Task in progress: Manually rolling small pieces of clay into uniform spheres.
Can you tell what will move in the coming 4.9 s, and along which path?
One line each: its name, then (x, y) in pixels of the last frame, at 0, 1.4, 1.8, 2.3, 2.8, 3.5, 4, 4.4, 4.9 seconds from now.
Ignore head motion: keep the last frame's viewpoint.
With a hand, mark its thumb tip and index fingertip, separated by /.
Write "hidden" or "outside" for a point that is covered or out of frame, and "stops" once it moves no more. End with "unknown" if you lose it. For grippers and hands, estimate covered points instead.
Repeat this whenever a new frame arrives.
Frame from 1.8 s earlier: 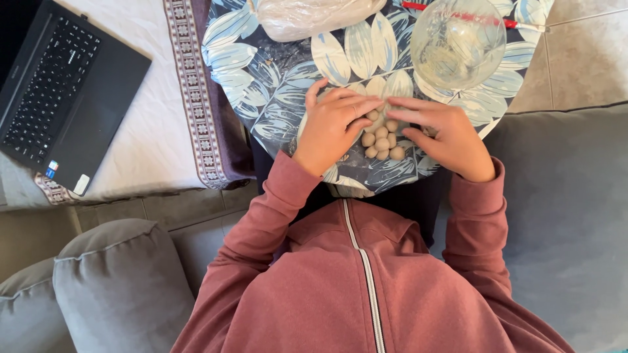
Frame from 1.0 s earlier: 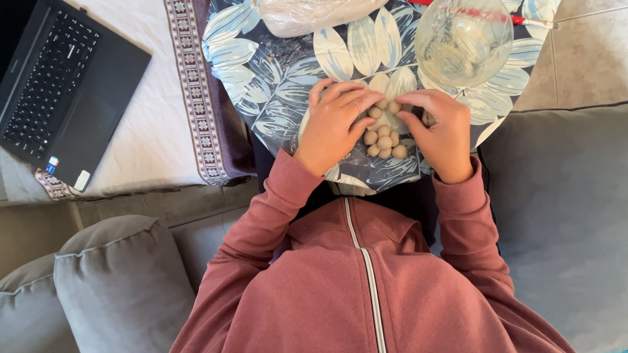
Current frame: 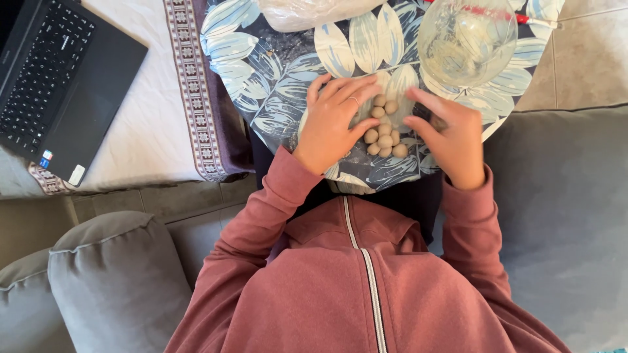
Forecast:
small clay ball: (399, 150) (396, 94) (393, 88) (395, 99) (395, 104) (395, 103) (394, 103) (391, 101) (394, 97)
left hand: (380, 120)/(383, 88) (366, 115)/(389, 90) (377, 121)/(385, 96) (374, 113)/(382, 93) (372, 118)/(384, 98) (371, 117)/(377, 103) (373, 120)/(385, 100) (373, 109)/(384, 94) (375, 121)/(385, 87)
right hand: (404, 117)/(409, 91) (405, 97)/(400, 84) (398, 108)/(387, 94) (391, 116)/(394, 89) (393, 118)/(397, 96) (398, 126)/(398, 96) (398, 124)/(397, 97) (398, 120)/(394, 92) (398, 122)/(396, 92)

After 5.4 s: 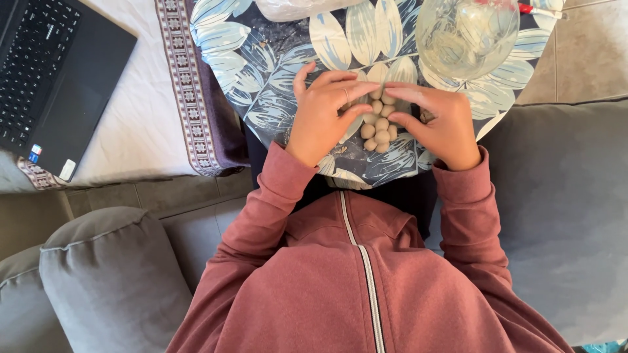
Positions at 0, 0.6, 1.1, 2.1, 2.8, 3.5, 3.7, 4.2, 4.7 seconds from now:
small clay ball: (389, 97) (402, 101) (420, 108) (379, 102) (393, 98) (392, 97) (390, 98) (393, 97) (391, 89)
left hand: (370, 110)/(378, 88) (382, 138)/(396, 113) (390, 155)/(395, 131) (375, 112)/(373, 78) (375, 114)/(388, 87) (373, 117)/(388, 79) (370, 117)/(385, 79) (370, 112)/(383, 87) (369, 104)/(383, 74)
right hand: (392, 119)/(390, 90) (396, 120)/(405, 95) (411, 114)/(421, 104) (385, 105)/(390, 93) (395, 121)/(395, 91) (401, 121)/(396, 84) (393, 123)/(394, 85) (389, 116)/(393, 88) (385, 110)/(393, 80)

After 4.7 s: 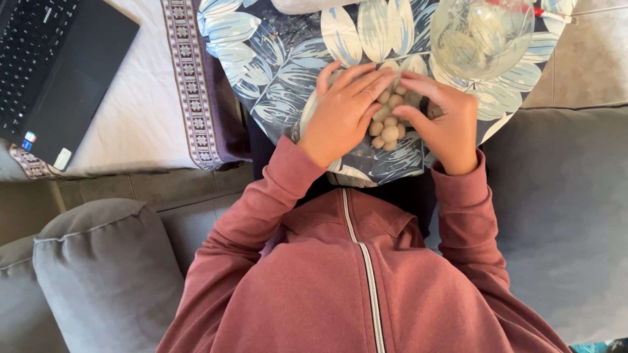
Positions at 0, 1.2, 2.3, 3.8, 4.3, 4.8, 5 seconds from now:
small clay ball: (384, 96) (388, 84) hidden hidden hidden hidden hidden
left hand: (377, 104)/(393, 74) (384, 107)/(395, 62) (435, 178)/(419, 86) (442, 127)/(532, 76) (406, 214)/(432, 94) (406, 203)/(411, 125) (368, 143)/(374, 58)
right hand: (393, 110)/(403, 80) (401, 109)/(424, 68) (551, 180)/(513, 27) (576, 103)/outside (449, 186)/(457, 155) (456, 205)/(530, 110) (440, 226)/(492, 145)

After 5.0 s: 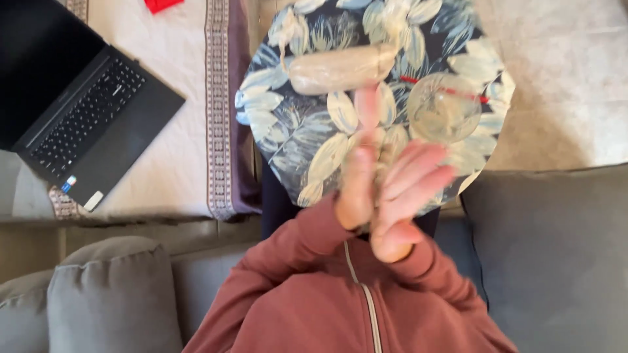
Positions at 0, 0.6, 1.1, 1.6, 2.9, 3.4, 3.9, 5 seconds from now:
left hand: (363, 151)/(364, 99) (375, 165)/(380, 116) (364, 184)/(377, 134) (341, 180)/(359, 112) (339, 224)/(367, 127) (398, 206)/(379, 121) (355, 174)/(363, 94) (378, 173)/(397, 163)
right hand: (421, 221)/(448, 157) (449, 150)/(426, 105) (406, 259)/(395, 213) (453, 181)/(468, 191) (475, 218)/(521, 172) (495, 146)/(535, 147) (393, 236)/(431, 157) (385, 184)/(395, 163)

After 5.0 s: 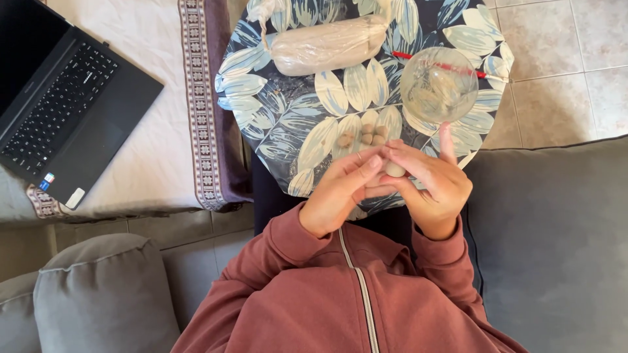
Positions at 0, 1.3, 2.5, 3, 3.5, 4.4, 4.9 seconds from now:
small clay ball: (394, 169) (372, 119) (378, 127) stops
left hand: (373, 162)/(394, 149) (369, 144)/(376, 111) (373, 149)/(372, 111) (365, 149)/(369, 122) (352, 146)/(353, 132) stops
right hand: (380, 173)/(391, 152) (378, 132)/(374, 110) (375, 147)/(381, 113) (378, 148)/(381, 121) (432, 152)/(424, 170) (400, 147)/(375, 137) (403, 149)/(378, 138)

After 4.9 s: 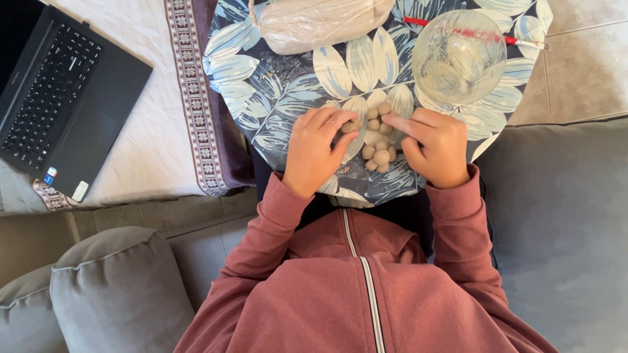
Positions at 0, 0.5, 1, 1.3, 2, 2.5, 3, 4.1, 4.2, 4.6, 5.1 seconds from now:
small clay piece: (348, 126) (345, 124) (346, 124) (346, 125) (338, 121) hidden hidden hidden hidden hidden (329, 103)
left hand: (358, 131)/(359, 114) (355, 128)/(357, 110) (354, 130)/(359, 113) (354, 130)/(358, 113) (352, 126)/(345, 116) (339, 126)/(342, 121) (366, 148)/(380, 142) (380, 157)/(382, 146) (362, 147)/(368, 140) (304, 105)/(309, 100) (333, 112)/(335, 93)
right hand: (413, 129)/(385, 117) (388, 130)/(391, 104) (393, 135)/(391, 106) (388, 131)/(381, 122) (422, 110)/(401, 122) (373, 158)/(376, 119) (367, 137)/(363, 112) (380, 152)/(371, 145) (390, 150)/(378, 140) (490, 131)/(481, 118) (466, 132)/(474, 98)

